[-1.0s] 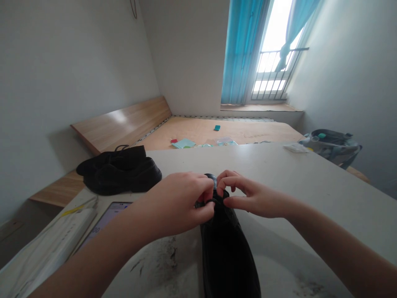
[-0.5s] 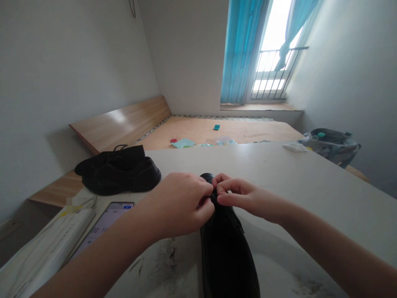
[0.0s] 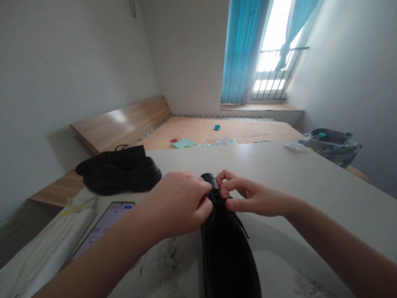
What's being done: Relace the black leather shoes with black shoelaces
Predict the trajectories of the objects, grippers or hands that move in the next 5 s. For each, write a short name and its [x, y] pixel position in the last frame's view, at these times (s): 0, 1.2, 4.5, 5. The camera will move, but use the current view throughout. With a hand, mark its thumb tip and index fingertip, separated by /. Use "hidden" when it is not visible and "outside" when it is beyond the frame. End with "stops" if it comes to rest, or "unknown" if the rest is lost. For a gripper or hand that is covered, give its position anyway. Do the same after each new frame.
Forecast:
black leather shoe: [227, 244] [226, 239] [363, 194] [363, 194]
black leather shoe: [122, 176] [122, 176] [120, 174] [173, 221]
black insole: [112, 157] [112, 157] [132, 159] [203, 207]
black shoelace: [122, 147] [122, 147] [133, 146] [166, 152]
black shoelace: [219, 199] [216, 194] hidden [351, 161]
left hand: [205, 200]/[196, 209] [204, 199]/[197, 210] [169, 184]/[165, 181] unknown
right hand: [219, 202]/[230, 206] [219, 189]/[233, 201] [276, 199]/[272, 191] [201, 237]/[183, 178]

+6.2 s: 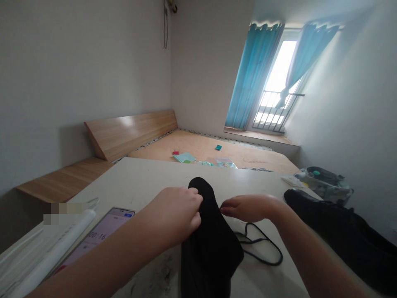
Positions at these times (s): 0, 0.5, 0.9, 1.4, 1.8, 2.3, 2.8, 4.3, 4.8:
black leather shoe: [202, 261] [205, 252] [207, 252] [225, 247] [227, 236] [225, 247] [224, 240] stops
black insole: [215, 228] [229, 210] [224, 201] [222, 180] [236, 158] [235, 193] [234, 221] hidden hidden
black shoelace: [256, 240] [272, 254] stops
left hand: [196, 213]/[194, 218] [190, 212]/[192, 214] [200, 218]/[198, 217] [199, 203]/[210, 197] [202, 212]/[206, 218] [205, 234]/[204, 210] [204, 234]/[208, 211] [205, 236]/[209, 208] [216, 246]/[214, 208]
right hand: [220, 208]/[228, 211] [219, 179]/[225, 184] [210, 191]/[214, 190] [217, 187]/[222, 189] [233, 175]/[233, 169] unknown

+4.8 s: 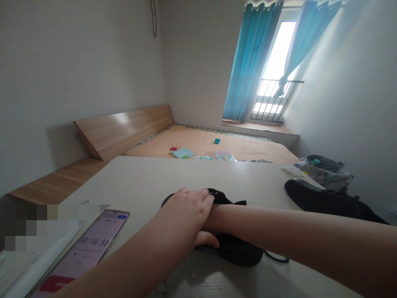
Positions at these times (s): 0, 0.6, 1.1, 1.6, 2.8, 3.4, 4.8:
black leather shoe: [225, 242] [225, 245] [225, 244] [223, 244] [217, 226] [221, 227] [210, 231]
left hand: [214, 247]/[211, 206] [214, 249]/[211, 203] [214, 251]/[213, 202] [213, 250]/[212, 204] [213, 247]/[211, 208] [214, 247]/[211, 206] [220, 266]/[221, 257]

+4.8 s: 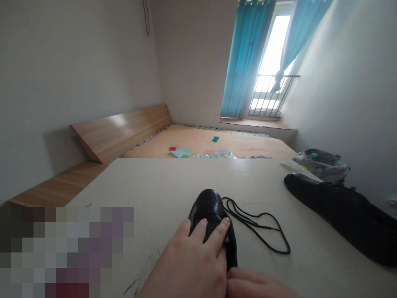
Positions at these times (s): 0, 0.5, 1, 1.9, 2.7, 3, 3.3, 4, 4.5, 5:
black leather shoe: [214, 228] [217, 236] [225, 229] [212, 248] stops
black shoelace: [257, 224] [241, 215] [221, 173] [202, 182] [207, 167] [210, 178] [218, 192] [200, 191] [197, 202] [197, 200]
left hand: [226, 261]/[226, 252] [226, 275]/[226, 255] [220, 247]/[218, 274] [176, 158]/[175, 169] [123, 136]/[117, 133] [120, 121]/[128, 138] [189, 187]/[192, 188] [191, 194]/[190, 209] [202, 197]/[194, 212] [196, 199]/[184, 211]

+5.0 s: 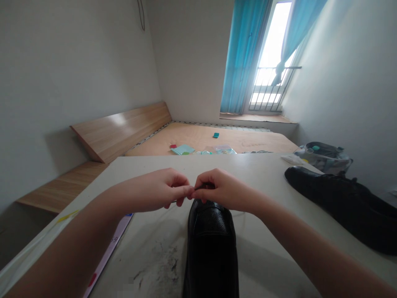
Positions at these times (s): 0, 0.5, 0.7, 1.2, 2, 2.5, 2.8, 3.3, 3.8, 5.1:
black leather shoe: [212, 240] [212, 240] [212, 240] [212, 240] [212, 240] [212, 240] [212, 240] [212, 240] [212, 244] [215, 254]
black shoelace: [195, 194] [194, 191] [196, 190] [196, 190] [203, 184] [201, 186] [196, 168] [216, 194] [224, 192] [228, 205]
left hand: [194, 193]/[183, 205] [185, 205]/[180, 214] [185, 209]/[185, 217] [186, 205]/[185, 213] [183, 203]/[189, 205] [185, 207]/[183, 203] [164, 180]/[169, 159] [206, 190]/[215, 184] [206, 186]/[212, 179] [224, 211]/[222, 216]
right hand: [192, 196]/[198, 201] [198, 210]/[197, 211] [202, 213]/[200, 212] [197, 211]/[203, 209] [205, 179]/[206, 184] [213, 185]/[217, 188] [221, 168]/[221, 171] [223, 188]/[229, 194] [222, 179]/[232, 185] [229, 215]/[236, 226]

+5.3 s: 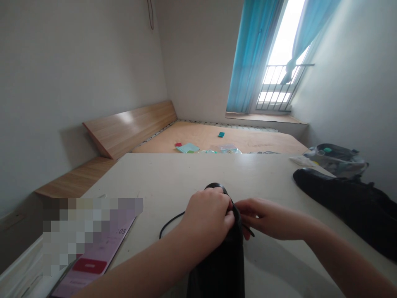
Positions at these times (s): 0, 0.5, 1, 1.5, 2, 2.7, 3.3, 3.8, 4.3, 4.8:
black leather shoe: [220, 252] [219, 252] [218, 253] [218, 250] [220, 251] [219, 242] stops
black shoelace: [239, 212] [235, 202] [235, 202] [235, 203] [234, 205] [255, 188] [229, 182] [205, 209] [209, 208] [210, 199]
left hand: [231, 211]/[230, 216] [231, 211]/[231, 216] [244, 216]/[232, 218] [234, 212]/[232, 220] [229, 210]/[230, 217] [239, 167]/[244, 171] [229, 156]/[233, 136] [182, 204]/[186, 210] [194, 230]/[188, 242] [204, 159]/[209, 162]
right hand: [237, 219]/[240, 232] [236, 210]/[242, 218] [234, 213]/[242, 217] [234, 214]/[241, 214] [235, 213]/[235, 208] [261, 182]/[236, 202] [223, 152]/[225, 168] [209, 173]/[208, 184] [209, 176]/[207, 186] [214, 167]/[216, 183]

